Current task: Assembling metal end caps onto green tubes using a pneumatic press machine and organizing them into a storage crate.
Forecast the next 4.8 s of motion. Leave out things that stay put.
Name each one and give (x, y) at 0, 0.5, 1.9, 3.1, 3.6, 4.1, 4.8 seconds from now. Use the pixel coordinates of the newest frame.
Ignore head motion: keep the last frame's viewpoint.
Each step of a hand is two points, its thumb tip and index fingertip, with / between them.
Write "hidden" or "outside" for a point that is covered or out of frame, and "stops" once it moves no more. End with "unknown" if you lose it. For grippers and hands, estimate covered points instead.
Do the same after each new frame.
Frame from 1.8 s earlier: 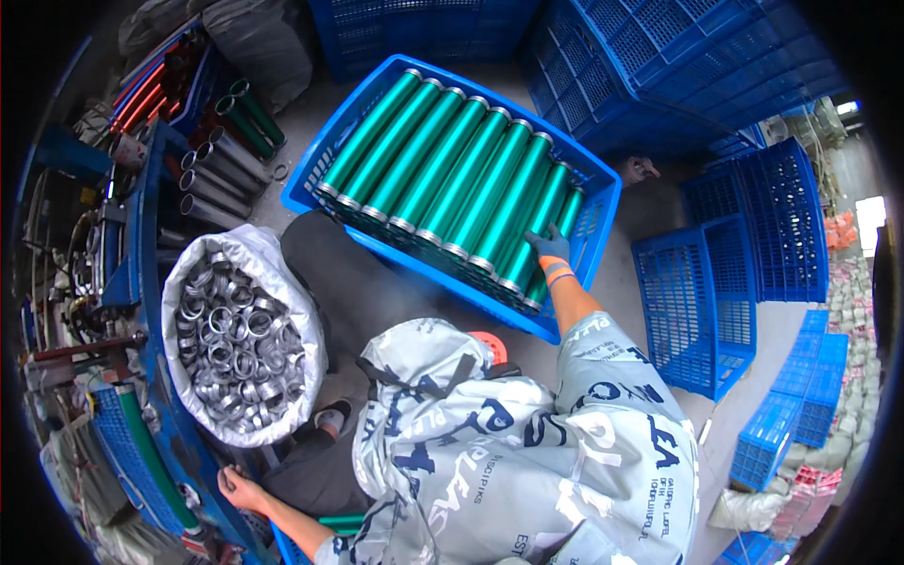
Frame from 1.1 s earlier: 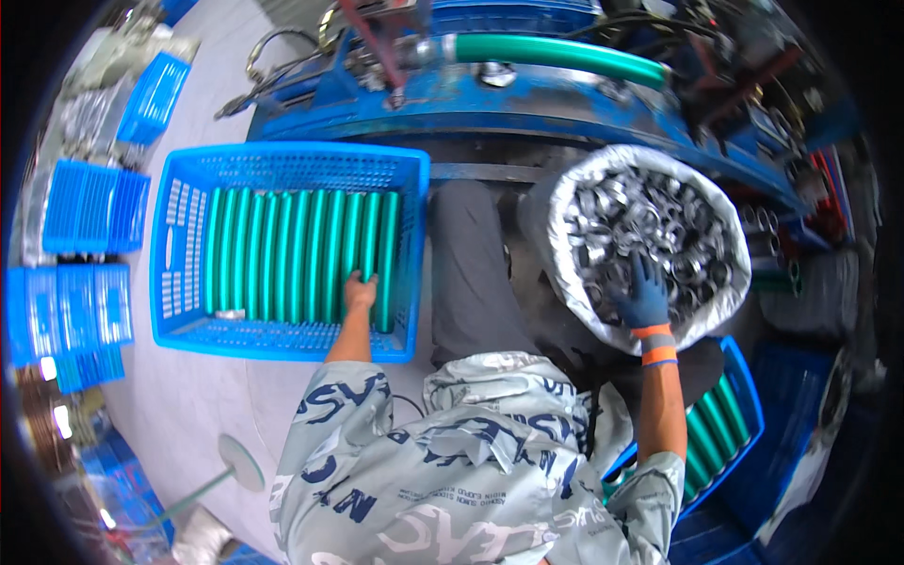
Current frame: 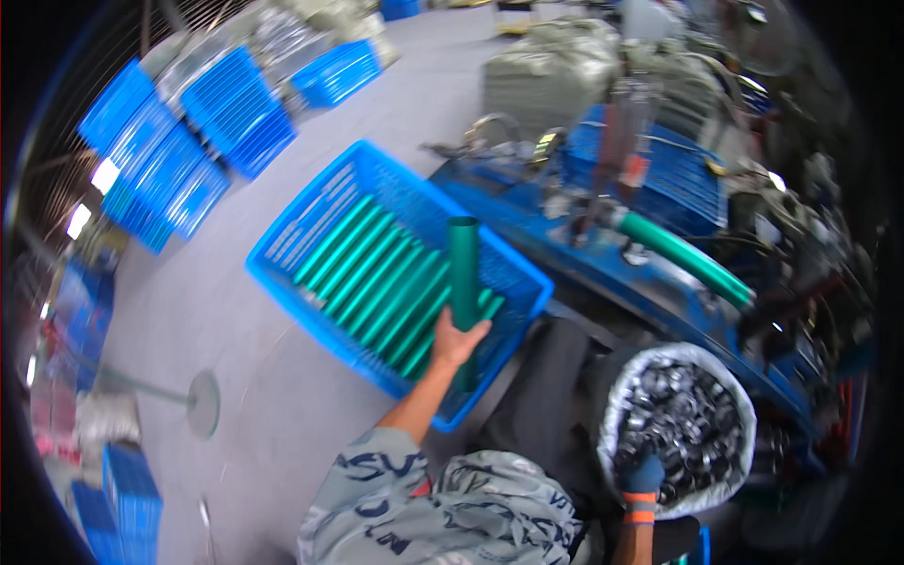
green tube: (685, 257) (685, 257) (685, 257) (685, 257) (675, 248) (820, 275) (774, 479)
green tube: (465, 290) (636, 377) (617, 370) (609, 362) (598, 314) (669, 313) (739, 263)
silver metal end cap: hidden (699, 440) (567, 219) (515, 278) (494, 288) (601, 248) (685, 289)
silver metal end cap: hidden (695, 463) (693, 450) (699, 426) (693, 338) (742, 368) (794, 257)
left hand: (487, 328)/(461, 308) (594, 391)/(614, 355) (611, 367)/(617, 336) (586, 348)/(595, 336) (552, 303)/(566, 304) (653, 297)/(654, 300) (699, 254)/(715, 262)
right hand: (629, 453)/(646, 445) (699, 456)/(685, 428) (705, 470)/(694, 440) (669, 436)/(687, 406) (711, 281)/(731, 257) (789, 350)/(811, 333) (735, 511)/(741, 492)

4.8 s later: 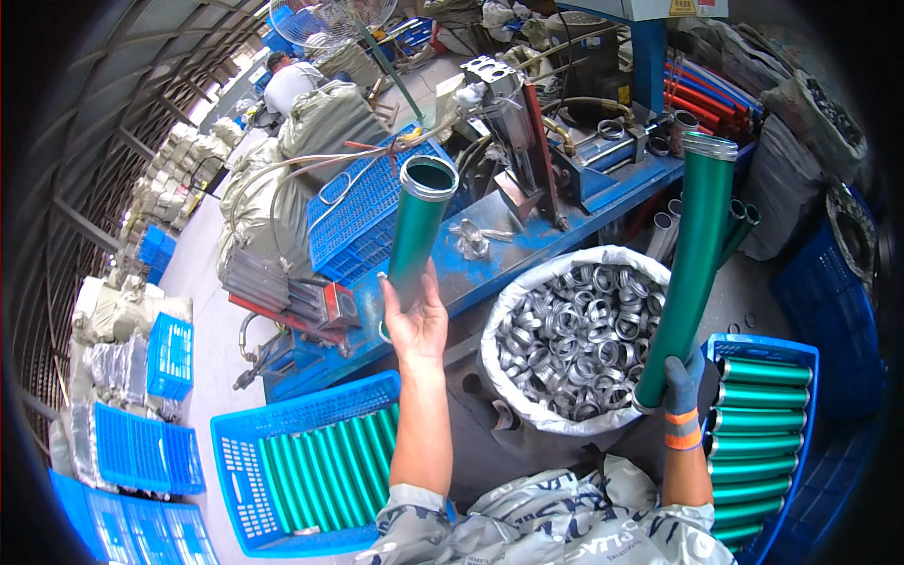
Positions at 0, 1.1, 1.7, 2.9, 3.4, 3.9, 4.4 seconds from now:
green tube: (692, 268) (652, 287) (650, 291) outside (710, 559) (707, 563) hidden
green tube: (414, 240) (434, 282) (428, 253) stops
silver metal end cap: (386, 331) (361, 348) (353, 300) stops
silver metal end cap: (428, 177) (489, 231) (502, 206) stops
left hand: (384, 281)/(406, 261) (394, 311)/(416, 292) (421, 244)/(435, 249) (488, 351)/(485, 344) (483, 362)/(480, 357) (487, 365)/(484, 360) (495, 384)/(490, 378)
right hand: (672, 362)/(668, 329) (645, 365)/(647, 338) (648, 365)/(645, 344) outside (693, 557)/outside (709, 556)/(721, 564) (654, 378)/(657, 359)

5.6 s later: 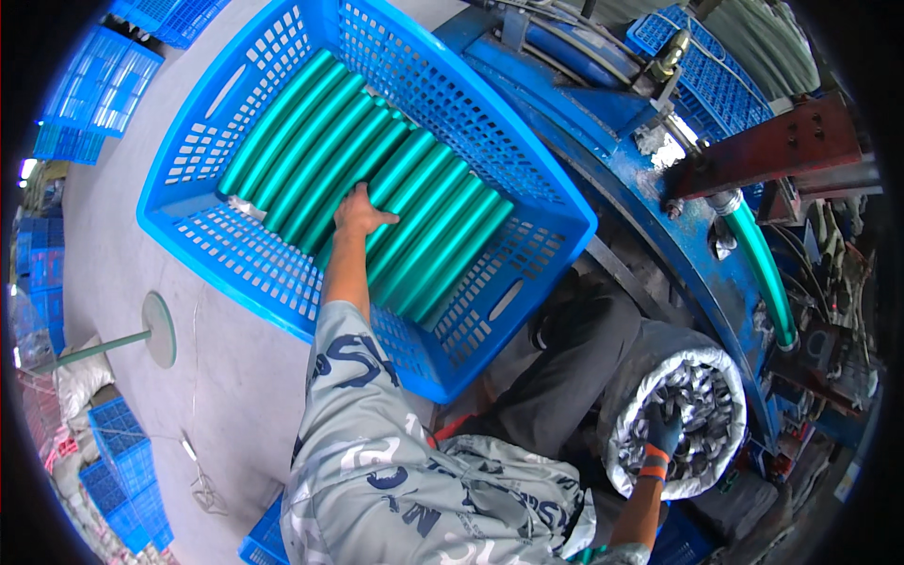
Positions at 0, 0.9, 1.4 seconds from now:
green tube: (373, 195) (478, 270) (666, 459)
silver metal end cap: hidden (667, 429) (702, 479)
left hand: (395, 224)/(359, 188) (477, 308)/(457, 259) (641, 469)/(683, 443)
right hand: (657, 405)/(675, 402) (656, 430)/(661, 425) (701, 499)/(709, 464)

